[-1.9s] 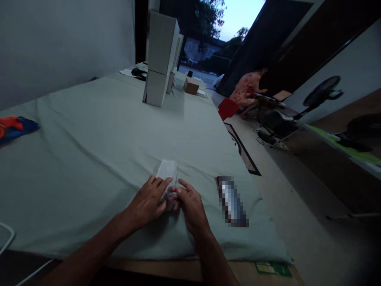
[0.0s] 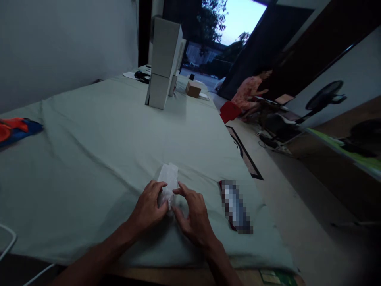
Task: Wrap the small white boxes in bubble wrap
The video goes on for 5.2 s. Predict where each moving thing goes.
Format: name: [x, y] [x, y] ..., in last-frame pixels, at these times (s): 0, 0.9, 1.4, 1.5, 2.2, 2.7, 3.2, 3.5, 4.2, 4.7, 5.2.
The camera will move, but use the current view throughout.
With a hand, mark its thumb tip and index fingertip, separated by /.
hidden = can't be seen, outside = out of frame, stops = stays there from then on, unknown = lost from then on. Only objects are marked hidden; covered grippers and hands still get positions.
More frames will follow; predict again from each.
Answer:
clear bubble wrap sheet: [168, 185] [171, 184] [169, 187] [169, 187] [169, 185] [172, 190] [167, 206] [165, 204] [168, 193] [169, 195] [168, 197]
small white box with red logo: hidden hidden hidden hidden hidden hidden [164, 206] [163, 206] [168, 195] [168, 197] [168, 200]
left hand: [164, 199]/[169, 185] [165, 201]/[172, 193] [166, 200]/[171, 196] [166, 200]/[171, 197] [166, 202]/[175, 194] [165, 200]/[171, 193] [166, 202]/[165, 193] [164, 200]/[164, 196] [167, 200]/[160, 173] stops
right hand: [176, 206]/[177, 183] [175, 208]/[172, 179] [185, 190]/[185, 177] [184, 187]/[185, 178] [170, 177]/[173, 177] [170, 180]/[172, 181] [178, 209]/[168, 201] [174, 214]/[166, 201] [170, 199]/[172, 181] [169, 203]/[173, 181] [171, 200]/[174, 181]

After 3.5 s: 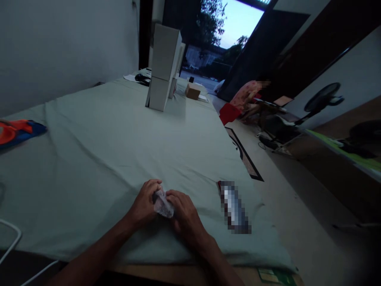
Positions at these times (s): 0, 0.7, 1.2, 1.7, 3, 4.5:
clear bubble wrap sheet: [163, 203] [167, 192] [167, 195] [167, 196] [166, 198] [170, 192]
small white box with red logo: [161, 205] [166, 195] [167, 196] [166, 200] [166, 199] [171, 192]
left hand: [162, 200]/[163, 196] [166, 200]/[158, 174] [167, 199]/[162, 174] [166, 198]/[161, 175] [165, 194]/[163, 176] [162, 189]/[158, 172]
right hand: [172, 213]/[165, 200] [169, 198]/[171, 181] [167, 202]/[171, 181] [169, 199]/[172, 181] [169, 197]/[171, 183] [167, 203]/[174, 180]

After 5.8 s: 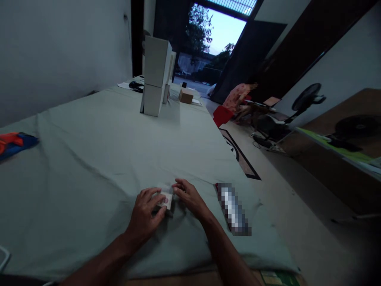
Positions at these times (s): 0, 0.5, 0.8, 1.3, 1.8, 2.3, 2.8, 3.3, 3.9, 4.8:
clear bubble wrap sheet: [166, 201] [165, 201] [165, 200] [166, 199] [166, 200] [168, 198] [168, 196] [169, 187] [177, 197] [169, 196]
small white box with red logo: [166, 202] [164, 203] [164, 203] [165, 202] [164, 205] [164, 208] [166, 211] [165, 210] [165, 209] [163, 204]
left hand: [162, 204]/[167, 198] [162, 205]/[167, 198] [163, 205]/[167, 198] [164, 204]/[167, 198] [164, 206]/[168, 196] [162, 209]/[167, 193] [162, 213]/[170, 201] [166, 219]/[175, 203] [167, 215]/[173, 199] [161, 183]/[163, 175]
right hand: [174, 189]/[173, 181] [169, 187]/[166, 181] [168, 187]/[165, 182] [173, 188]/[171, 180] [172, 187]/[170, 181] [181, 178]/[181, 175] [174, 185]/[177, 174] [169, 185]/[175, 172] [196, 180]/[195, 176] [181, 194]/[174, 191]

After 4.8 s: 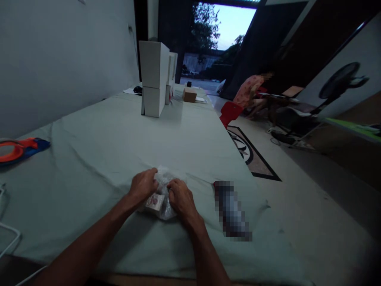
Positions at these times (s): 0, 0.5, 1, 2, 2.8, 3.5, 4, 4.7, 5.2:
clear bubble wrap sheet: [161, 193] [155, 193] [156, 192] [153, 197] [152, 208] [152, 195] [145, 196] [153, 199] [157, 197]
small white box with red logo: [155, 203] [155, 203] [155, 203] [155, 203] [156, 200] [158, 197] [154, 191] [159, 195] [161, 196]
left hand: [153, 180]/[156, 172] [150, 173]/[151, 168] [143, 166]/[145, 168] [139, 213]/[149, 205] [148, 237]/[155, 200] [146, 235]/[163, 206] [155, 234]/[168, 220] [141, 220]/[147, 205] [134, 217]/[144, 189]
right hand: [173, 191]/[166, 188] [171, 188]/[167, 176] [173, 186]/[169, 178] [160, 213]/[165, 222] [182, 179]/[186, 167] [231, 150]/[245, 140] [171, 189]/[165, 172] [161, 202]/[159, 186] [164, 203]/[163, 186]

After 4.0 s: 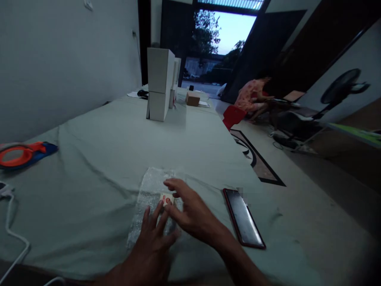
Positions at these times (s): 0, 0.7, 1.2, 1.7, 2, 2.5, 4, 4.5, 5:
clear bubble wrap sheet: [155, 205] [163, 208] [166, 206] [167, 209] [167, 209] [165, 210] [168, 195] [170, 198] [168, 194]
small white box with red logo: [167, 201] [167, 203] [169, 204] [170, 204] [166, 205] [164, 206] [167, 208] [166, 213] [154, 212]
left hand: [166, 246]/[180, 231] [152, 231]/[158, 215] [144, 227]/[153, 197] [150, 219]/[160, 192] [148, 219]/[159, 190] [143, 233]/[156, 202] [164, 203]/[163, 206] [163, 206]/[165, 209] [150, 203]/[154, 189]
right hand: [188, 202]/[181, 183] [171, 212]/[169, 194] [175, 212]/[173, 195] [174, 212]/[172, 194] [171, 214]/[169, 193] [171, 217]/[170, 193] [179, 209]/[183, 213] [186, 206]/[188, 206] [162, 221]/[160, 212]

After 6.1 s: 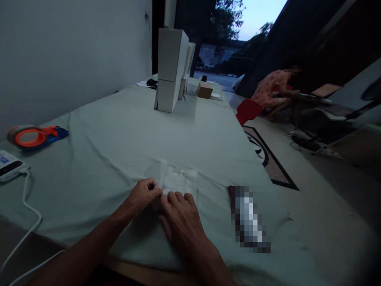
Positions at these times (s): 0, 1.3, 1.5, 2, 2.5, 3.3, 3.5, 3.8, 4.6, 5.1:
clear bubble wrap sheet: [174, 184] [175, 188] [175, 189] [173, 187] [172, 189] [174, 195] [173, 189] [174, 189] [169, 194] [167, 209]
left hand: [162, 190]/[158, 192] [166, 208]/[174, 209] [165, 207]/[174, 209] [165, 207]/[176, 195] [167, 202]/[171, 194] [168, 206]/[177, 184] [168, 207]/[180, 197] [168, 206]/[180, 199] [167, 202]/[164, 180] [164, 208]/[167, 203]
right hand: [164, 213]/[160, 201] [180, 197]/[185, 185] [180, 197]/[185, 186] [177, 202]/[177, 188] [173, 216]/[173, 189] [178, 178]/[170, 173] [181, 179]/[177, 164] [189, 180]/[192, 174] [177, 191]/[178, 192] [174, 223]/[165, 213]

